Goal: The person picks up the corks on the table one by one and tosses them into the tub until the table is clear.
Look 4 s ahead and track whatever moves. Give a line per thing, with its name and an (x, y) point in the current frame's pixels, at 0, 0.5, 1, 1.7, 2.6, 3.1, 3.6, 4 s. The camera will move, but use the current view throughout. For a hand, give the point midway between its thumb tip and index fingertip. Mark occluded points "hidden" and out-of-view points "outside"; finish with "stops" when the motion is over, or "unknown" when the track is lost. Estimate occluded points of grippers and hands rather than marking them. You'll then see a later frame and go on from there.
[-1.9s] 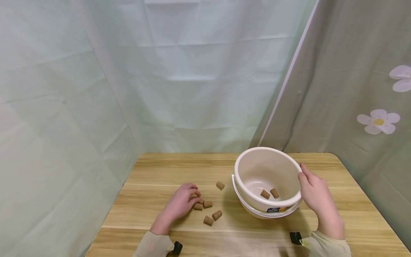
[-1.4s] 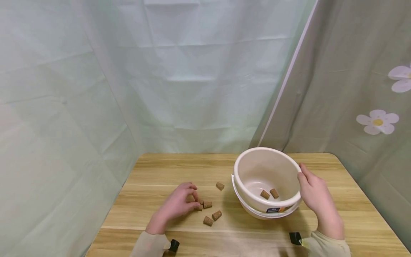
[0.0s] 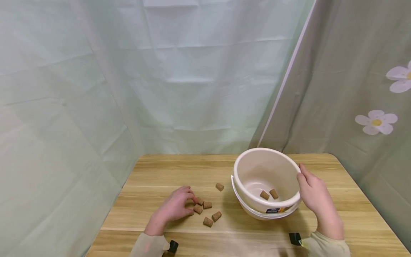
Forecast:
brown cork: (198, 209) (198, 210) (196, 210) (196, 200) (200, 192) (210, 183) (223, 178) (234, 178)
left hand: (188, 209) (188, 211) (186, 210) (186, 203) (191, 195) (200, 186) (214, 182) (225, 181)

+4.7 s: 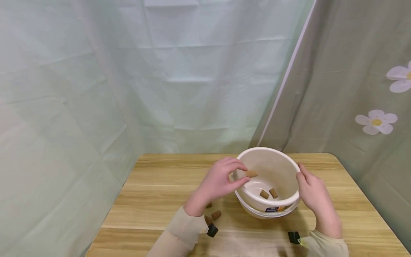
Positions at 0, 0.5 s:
brown cork: (251, 173) (264, 170)
left hand: (241, 176) (254, 173)

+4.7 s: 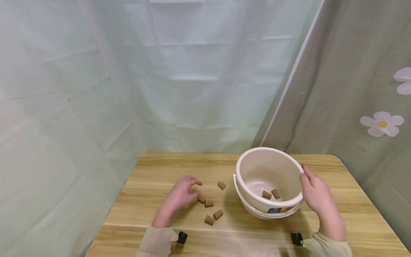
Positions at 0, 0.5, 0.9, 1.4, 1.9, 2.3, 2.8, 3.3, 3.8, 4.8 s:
brown cork: (201, 199) (201, 199) (201, 199) (201, 199) (201, 199) (199, 200) (198, 199) (197, 198) (198, 195) (201, 189)
left hand: (194, 190) (195, 194) (194, 197) (193, 198) (192, 198) (191, 198) (189, 198) (188, 197) (188, 196) (191, 192)

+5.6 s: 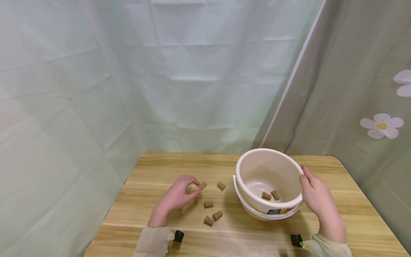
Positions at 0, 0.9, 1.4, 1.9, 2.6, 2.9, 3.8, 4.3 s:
brown cork: (202, 186) (203, 181) (204, 180) (204, 180) (220, 177) (227, 175) (241, 176) (249, 175)
left hand: (193, 190) (194, 185) (196, 185) (197, 184) (212, 180) (220, 180) (233, 180) (240, 178)

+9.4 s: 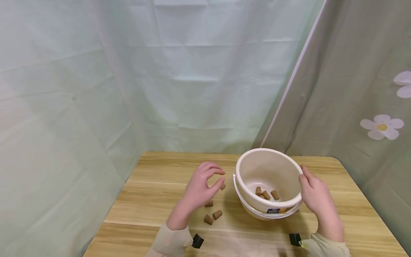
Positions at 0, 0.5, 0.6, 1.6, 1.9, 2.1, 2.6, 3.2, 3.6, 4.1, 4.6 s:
left hand: (218, 177) (210, 178) (210, 178) (201, 189) (200, 193) (201, 194) (202, 199) (201, 201) (201, 202) (200, 204) (199, 206)

